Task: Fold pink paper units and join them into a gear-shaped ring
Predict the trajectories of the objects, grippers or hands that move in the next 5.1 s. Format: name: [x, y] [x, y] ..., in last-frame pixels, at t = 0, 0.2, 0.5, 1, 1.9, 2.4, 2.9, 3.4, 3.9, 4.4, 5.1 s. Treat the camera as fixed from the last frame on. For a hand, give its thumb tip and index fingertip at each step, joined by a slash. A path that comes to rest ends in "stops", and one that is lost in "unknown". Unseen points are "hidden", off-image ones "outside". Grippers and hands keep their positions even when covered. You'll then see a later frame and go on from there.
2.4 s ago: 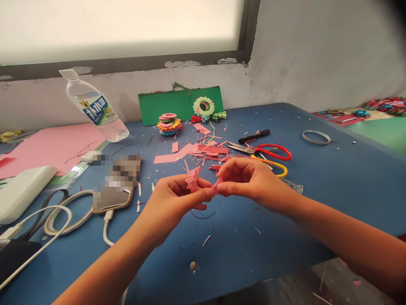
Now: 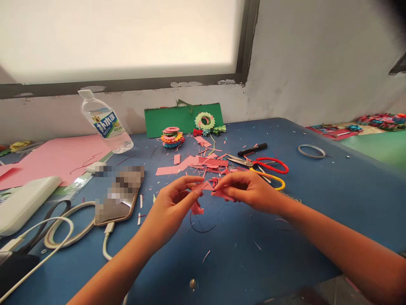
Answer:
pink paper gear arc: [199, 197] [200, 199] [202, 203] [208, 204] [200, 205] [199, 196] [201, 200] [203, 204] [208, 206] [209, 207] [211, 210]
small folded pink paper unit: [219, 191] [220, 189] [222, 195] [222, 190] [200, 302] [214, 186] [220, 185] [218, 189] [216, 194] stops
left hand: [204, 188]/[205, 182] [205, 190]/[206, 184] [210, 193]/[209, 186] [212, 195]/[210, 191] [206, 192]/[205, 190] [202, 187]/[201, 183] [204, 189]/[204, 184] [207, 194]/[207, 190] [212, 200]/[214, 197] [212, 200]/[214, 194] [213, 205]/[218, 196]
right hand: [222, 191]/[217, 193] [221, 188]/[220, 190] [222, 191]/[213, 188] [225, 190]/[222, 191] outside/[195, 301] [220, 193]/[210, 192] [219, 191]/[211, 180] [219, 197]/[212, 187] [215, 203]/[209, 197] [216, 199]/[217, 191] [216, 202]/[216, 191]

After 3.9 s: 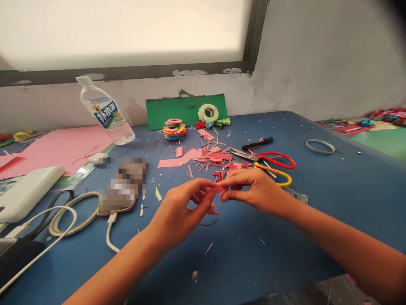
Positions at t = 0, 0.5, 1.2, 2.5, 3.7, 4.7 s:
pink paper gear arc: [211, 200] [213, 201] [215, 204] [216, 188] [206, 189] [211, 186]
small folded pink paper unit: [221, 188] [220, 186] [221, 188] [222, 186] hidden [226, 206]
left hand: [216, 194]/[218, 190] [216, 193]/[218, 188] [217, 199]/[222, 190] [213, 194]/[218, 184] [213, 214]/[221, 216] [214, 210]/[224, 208]
right hand: [219, 197]/[213, 190] [220, 193]/[221, 185] [220, 196]/[220, 184] [224, 195]/[220, 182] [232, 209]/[223, 213] [235, 204]/[226, 207]

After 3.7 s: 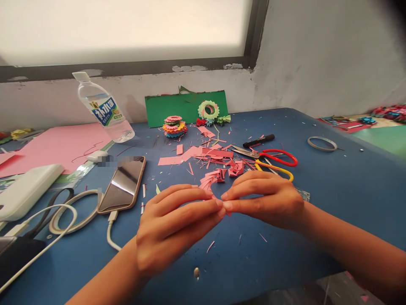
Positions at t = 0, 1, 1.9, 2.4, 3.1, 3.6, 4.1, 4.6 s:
pink paper gear arc: [208, 186] [213, 184] [218, 165] [220, 168] [215, 187] [207, 199] [209, 202] [203, 197]
left hand: [215, 212]/[224, 214] [216, 207]/[226, 206] unknown
right hand: [234, 207]/[226, 211] [237, 202]/[228, 205] [236, 168]/[235, 161] [235, 171]/[233, 167] [228, 185]/[224, 174] [219, 189]/[214, 180] [224, 183]/[218, 179] [275, 125]/[265, 127]

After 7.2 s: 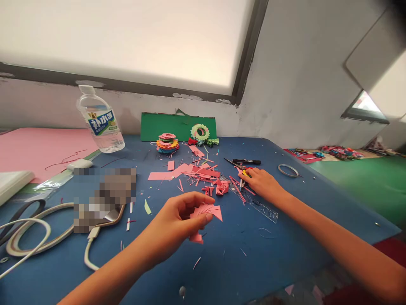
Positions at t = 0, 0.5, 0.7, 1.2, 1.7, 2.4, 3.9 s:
pink paper gear arc: [202, 216] [203, 216] [203, 216] [200, 213] [200, 215] [200, 216] [194, 204]
silver and blue drawing compass: hidden [255, 153] [272, 162] [252, 175] [257, 203] [260, 206] [248, 201]
left hand: [219, 214]/[217, 206] [219, 215]/[218, 204] [217, 212]/[217, 203] [212, 210]/[212, 202] [212, 213]/[214, 204] [209, 214]/[212, 204] [204, 203]/[202, 192]
right hand: [250, 180]/[240, 178] [251, 155]/[250, 152] [262, 164]/[267, 168] [247, 171]/[238, 165] [231, 203]/[224, 201] [232, 202]/[227, 204] [222, 200]/[217, 202]

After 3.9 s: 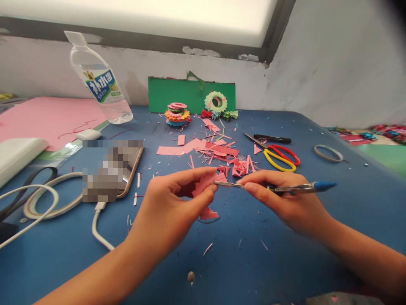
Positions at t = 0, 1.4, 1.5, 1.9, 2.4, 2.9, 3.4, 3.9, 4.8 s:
pink paper gear arc: [207, 188] [206, 198] [207, 200] [208, 189] [214, 199] [213, 194] [223, 193] [224, 194] [199, 165]
silver and blue drawing compass: [279, 189] [285, 197] [290, 201] [312, 165] [260, 188] [259, 189] [300, 162] hidden [226, 219]
left hand: [220, 188]/[218, 173] [219, 201]/[227, 191] [221, 204]/[230, 194] [221, 193]/[224, 176] [223, 202]/[234, 187] [228, 200]/[231, 180] [213, 201]/[224, 212] [202, 212]/[235, 214] [199, 162]/[192, 153]
right hand: [245, 186]/[237, 187] [246, 193]/[238, 193] [249, 195]/[239, 195] [258, 167]/[250, 155] [232, 196]/[241, 192] [231, 193]/[237, 191] [263, 163]/[254, 168] [312, 179]/[304, 210] [230, 222]/[211, 204]

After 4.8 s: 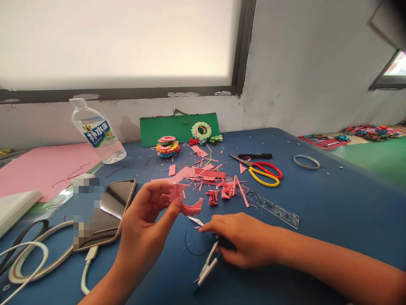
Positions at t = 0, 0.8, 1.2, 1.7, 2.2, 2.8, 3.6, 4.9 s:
pink paper gear arc: [182, 199] [190, 210] [196, 217] [208, 225] [209, 234] [209, 234] [208, 237] [211, 237]
silver and blue drawing compass: [211, 248] [203, 259] stops
small folded pink paper unit: hidden [212, 198] [220, 195] [215, 209] [211, 217] [212, 222] [209, 225] hidden
left hand: [181, 197]/[175, 190] [195, 199]/[193, 194] [200, 208]/[200, 199] [205, 217]/[208, 210] [210, 222]/[212, 222] [211, 222]/[215, 221] [212, 223]/[212, 225] [209, 223]/[218, 228]
right hand: [222, 250]/[202, 234] [212, 201]/[211, 202] [219, 194]/[217, 185] [215, 206]/[217, 202] [213, 220]/[217, 215] [214, 222]/[215, 220] [209, 227]/[212, 222] [214, 225]/[211, 227]

